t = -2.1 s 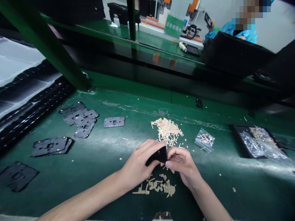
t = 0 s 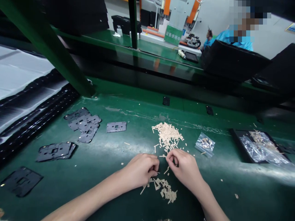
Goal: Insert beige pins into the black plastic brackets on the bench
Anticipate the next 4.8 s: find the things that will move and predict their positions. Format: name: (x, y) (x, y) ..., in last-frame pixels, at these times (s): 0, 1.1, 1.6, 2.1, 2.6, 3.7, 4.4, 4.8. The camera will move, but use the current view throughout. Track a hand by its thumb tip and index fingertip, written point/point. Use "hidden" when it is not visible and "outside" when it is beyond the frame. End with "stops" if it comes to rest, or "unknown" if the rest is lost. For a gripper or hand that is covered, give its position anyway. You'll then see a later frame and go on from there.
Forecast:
small insert with beige backing: hidden hidden hidden (162, 169) (162, 160) (161, 160) (164, 161) (163, 158)
left hand: (156, 174)/(154, 175) (147, 170)/(149, 177) (154, 169)/(148, 174) (165, 173)/(159, 175) (163, 161)/(162, 166) (160, 158)/(159, 162) (165, 167)/(163, 162) (160, 160)/(165, 162)
right hand: (171, 158)/(169, 162) (166, 169)/(164, 171) (166, 175)/(164, 179) (169, 166)/(165, 170) (168, 163)/(162, 162) (165, 162)/(165, 161) (166, 160)/(169, 162) (166, 160)/(168, 158)

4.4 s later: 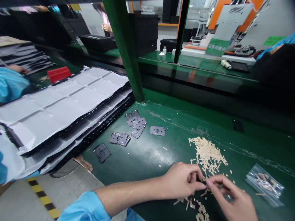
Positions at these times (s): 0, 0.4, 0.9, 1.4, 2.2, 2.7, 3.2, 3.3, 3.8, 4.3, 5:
black plastic bracket: (158, 131) (158, 131) (158, 131) (158, 131) (158, 131) (158, 131) (158, 131) (158, 131) (158, 131) (160, 132) (196, 179)
small insert with beige backing: (205, 182) (204, 178) (204, 178) (204, 179) (202, 174) (205, 178) (204, 178) (205, 180) (203, 188) (211, 186) (205, 186)
left hand: (206, 190)/(204, 183) (202, 179)/(206, 183) (200, 178)/(204, 183) (200, 178)/(206, 184) (203, 170)/(200, 175) (204, 176)/(204, 182) (203, 180)/(201, 184) (205, 179)/(203, 183) (205, 187)/(203, 189) (160, 135)/(161, 128) (207, 174)/(199, 176)
right hand: (208, 182)/(210, 186) (209, 183)/(210, 180) (207, 187)/(206, 183) (206, 186)/(205, 185) (221, 177)/(216, 175) (214, 186)/(209, 182) (209, 185)/(206, 183) (218, 181)/(213, 177) (211, 194)/(207, 192) (215, 191)/(213, 192) (211, 189)/(212, 194)

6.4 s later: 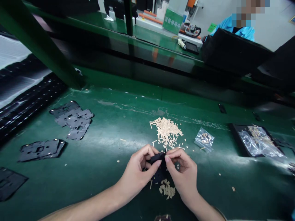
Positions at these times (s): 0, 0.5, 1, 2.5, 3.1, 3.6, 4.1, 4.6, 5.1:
black plastic bracket: (159, 166) (158, 163) (159, 159) (164, 161) (159, 166) (157, 107) (163, 86) stops
black plastic bracket: (78, 130) (78, 130) (78, 130) (78, 130) (78, 130) (78, 130) (94, 134) (108, 137) (160, 149)
left hand: (160, 161)/(152, 165) (160, 160)/(151, 166) (159, 158)/(151, 163) (165, 169)/(163, 148) (156, 161)/(169, 151) (152, 101)/(153, 109) (107, 122)/(106, 118) (104, 141)/(98, 137) (169, 153)/(163, 151)
right hand: (167, 157)/(167, 161) (166, 156)/(166, 160) (165, 153)/(163, 156) (166, 161)/(168, 162) (163, 167)/(166, 167) (162, 161)/(160, 166) (161, 163)/(159, 169) (160, 158)/(160, 162) (169, 149)/(169, 158)

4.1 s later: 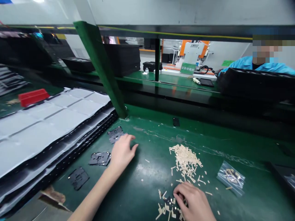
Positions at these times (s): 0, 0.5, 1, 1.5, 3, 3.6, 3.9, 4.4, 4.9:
black plastic bracket: (129, 153) (135, 157) (178, 174) (178, 178) (181, 180) (179, 182) stops
left hand: (139, 144)/(138, 141) (134, 160)/(130, 156) (185, 177)/(181, 176) (186, 183)/(179, 182) (187, 191)/(188, 188) (186, 197)/(189, 191) (186, 196)/(193, 190) (186, 199)/(192, 192) (187, 201)/(189, 194)
right hand: (179, 192)/(177, 199) (178, 186)/(178, 191) (186, 175)/(186, 186) (185, 180)/(187, 190) (189, 178)/(191, 188) (186, 179)/(190, 188) (186, 179)/(191, 189) (186, 180)/(190, 190) (187, 181)/(191, 192)

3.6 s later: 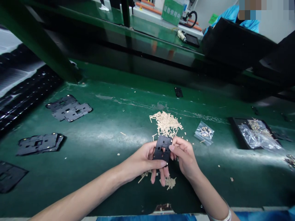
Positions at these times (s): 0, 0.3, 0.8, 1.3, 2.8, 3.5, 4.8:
black plastic bracket: (163, 150) (163, 150) (162, 151) (164, 151) (163, 152) (165, 150) (159, 156)
left hand: (170, 163)/(173, 156) (170, 162)/(176, 154) (170, 164)/(175, 155) (170, 165)/(173, 157) (171, 165)/(174, 154) (170, 163)/(176, 150) (159, 168)/(162, 170)
right hand: (170, 144)/(173, 152) (169, 145)/(174, 152) (169, 146)/(173, 153) (170, 146)/(174, 155) (169, 147)/(173, 155) (172, 145)/(175, 152) (170, 147)/(168, 148)

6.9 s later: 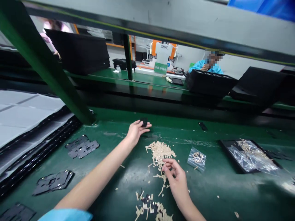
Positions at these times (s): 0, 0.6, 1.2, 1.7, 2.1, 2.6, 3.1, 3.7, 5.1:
black plastic bracket: (144, 123) (140, 116) stops
black plastic bracket: (88, 149) (88, 149) (88, 149) (88, 149) (88, 149) (89, 147) (111, 146) (112, 146) (110, 148)
small stack of black brackets: (77, 145) (77, 145) (77, 145) (77, 145) (78, 141) (84, 139) (91, 145) (92, 141) (94, 140)
left hand: (144, 125)/(145, 122) (144, 150)/(145, 150) (149, 171)/(153, 171) (100, 151)/(103, 141) (85, 147)/(79, 137) (87, 148)/(84, 138) (91, 151)/(89, 144) (95, 140)/(99, 137) (96, 141)/(98, 136)
right hand: (165, 165)/(163, 162) (161, 170)/(158, 170) (159, 194)/(155, 196) (150, 186)/(151, 191) (115, 161)/(111, 158) (92, 153)/(89, 146) (109, 146)/(112, 149) (110, 148)/(116, 144) (107, 152)/(114, 145)

